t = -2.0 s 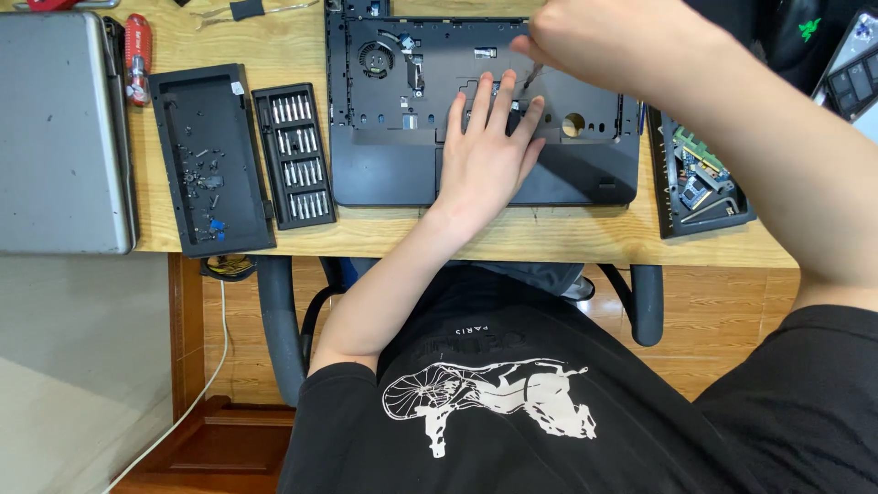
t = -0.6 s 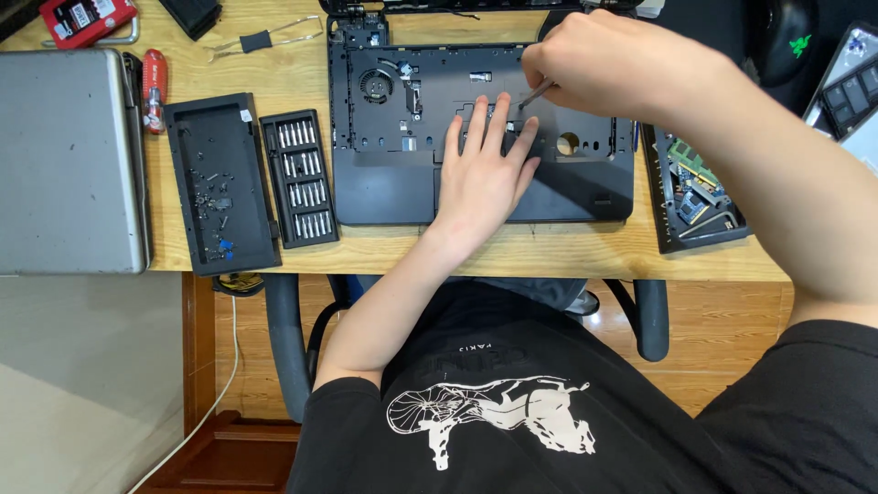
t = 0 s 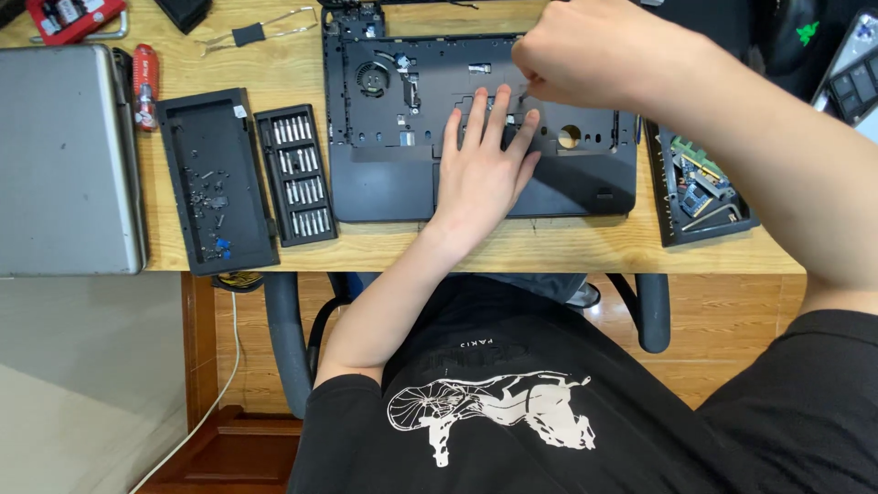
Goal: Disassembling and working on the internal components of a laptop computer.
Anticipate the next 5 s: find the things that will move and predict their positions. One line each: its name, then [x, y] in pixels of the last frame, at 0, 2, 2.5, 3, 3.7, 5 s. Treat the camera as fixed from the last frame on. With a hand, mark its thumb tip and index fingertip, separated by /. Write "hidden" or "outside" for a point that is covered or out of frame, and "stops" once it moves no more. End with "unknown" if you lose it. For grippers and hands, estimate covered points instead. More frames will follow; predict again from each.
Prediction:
silver precision screwdriver: [527, 91] [618, 105] [597, 121] [572, 140] [504, 240] [513, 237]
right hand: [541, 90]/[538, 72] [617, 114]/[618, 100] [598, 123]/[601, 115] [571, 144]/[570, 133] [517, 244]/[517, 231] [517, 239]/[517, 229]

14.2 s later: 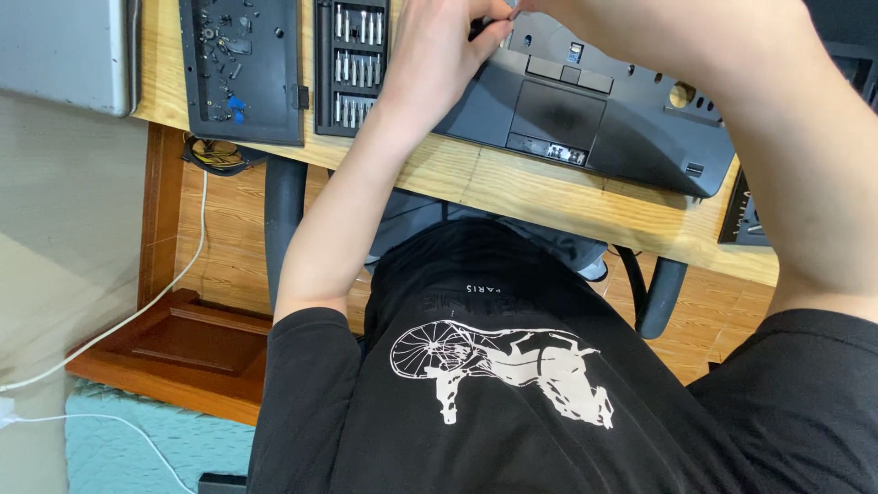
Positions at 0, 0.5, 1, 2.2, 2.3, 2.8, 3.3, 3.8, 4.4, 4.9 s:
left hand: [509, 26]/[502, 6] [509, 97]/[499, 60] [513, 111]/[505, 49] [508, 110]/[496, 51] [509, 110]/[499, 51] [514, 113]/[504, 54] stops

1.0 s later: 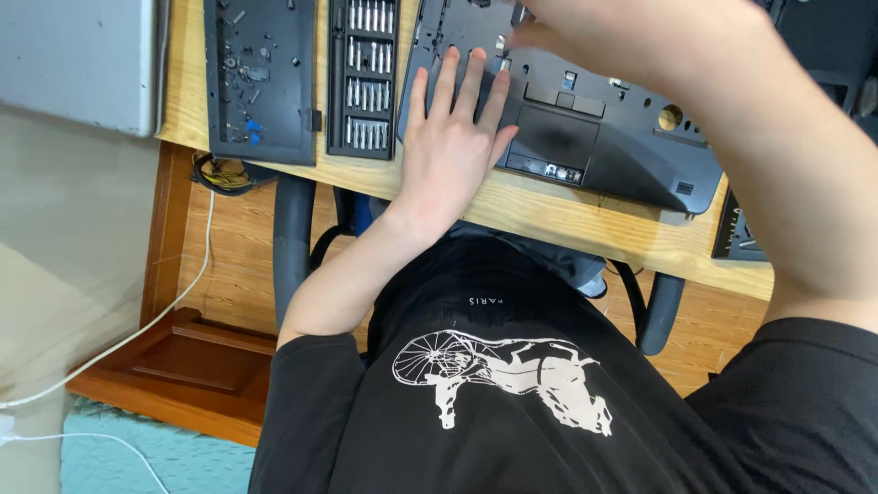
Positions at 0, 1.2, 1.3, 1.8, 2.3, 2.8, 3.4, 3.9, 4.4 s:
right hand: [514, 39]/[526, 9] [498, 25]/[557, 6] [503, 39]/[543, 15] [514, 49]/[547, 12] [518, 43]/outside [514, 38]/[539, 15] [517, 34]/[556, 6] [528, 49]/[549, 5] [524, 41]/[546, 18]

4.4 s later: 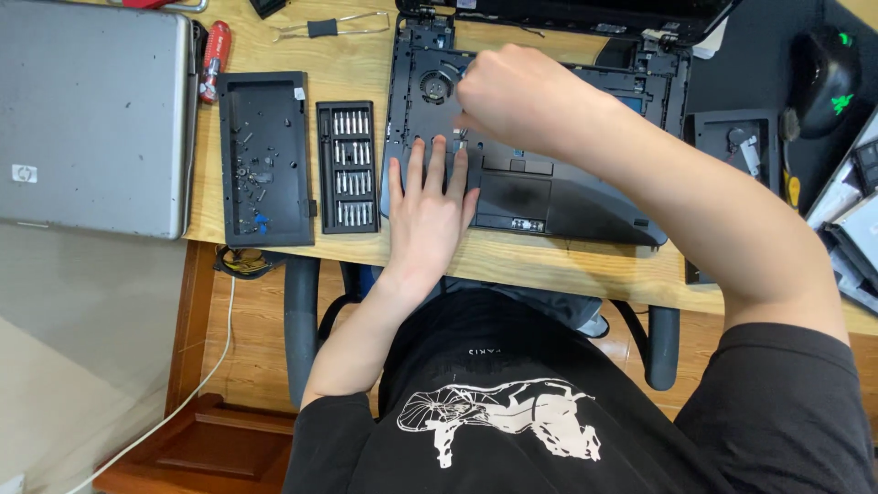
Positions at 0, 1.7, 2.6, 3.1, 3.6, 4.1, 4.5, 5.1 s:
silver precision screwdriver: [464, 133] [531, 172] [534, 179] [508, 215] [522, 221] [518, 229] [510, 232] [501, 232]
right hand: [471, 127]/[485, 108] [539, 170]/[535, 163] [541, 177]/[535, 169] [526, 215]/[519, 202] [536, 223]/[533, 214] [538, 233]/[534, 219] [532, 239]/[530, 225] [525, 241]/[520, 228]

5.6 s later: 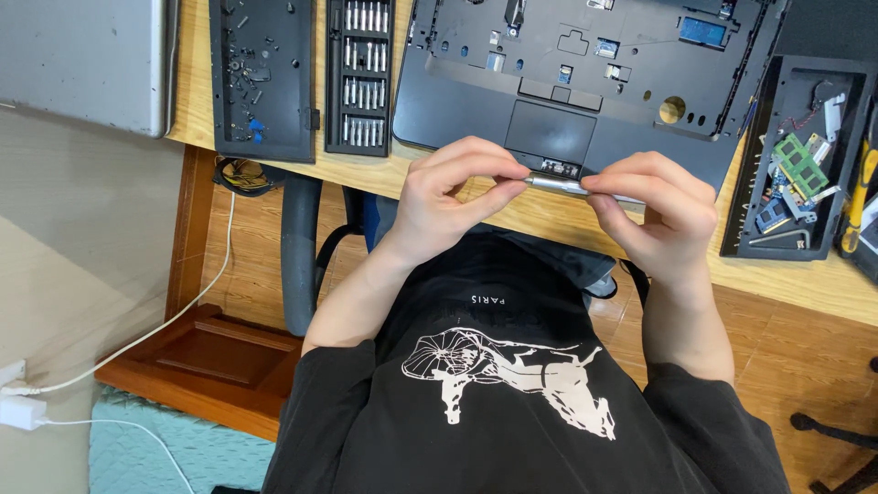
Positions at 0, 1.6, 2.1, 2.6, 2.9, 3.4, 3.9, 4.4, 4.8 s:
silver precision screwdriver: [573, 188] hidden hidden [444, 39] [454, 25] [457, 27] hidden hidden hidden
left hand: [518, 187]/[521, 170] [493, 122]/[469, 72] [494, 120]/[467, 72] [494, 124]/[468, 76] [494, 123]/[468, 76] [492, 126]/[469, 79] stops

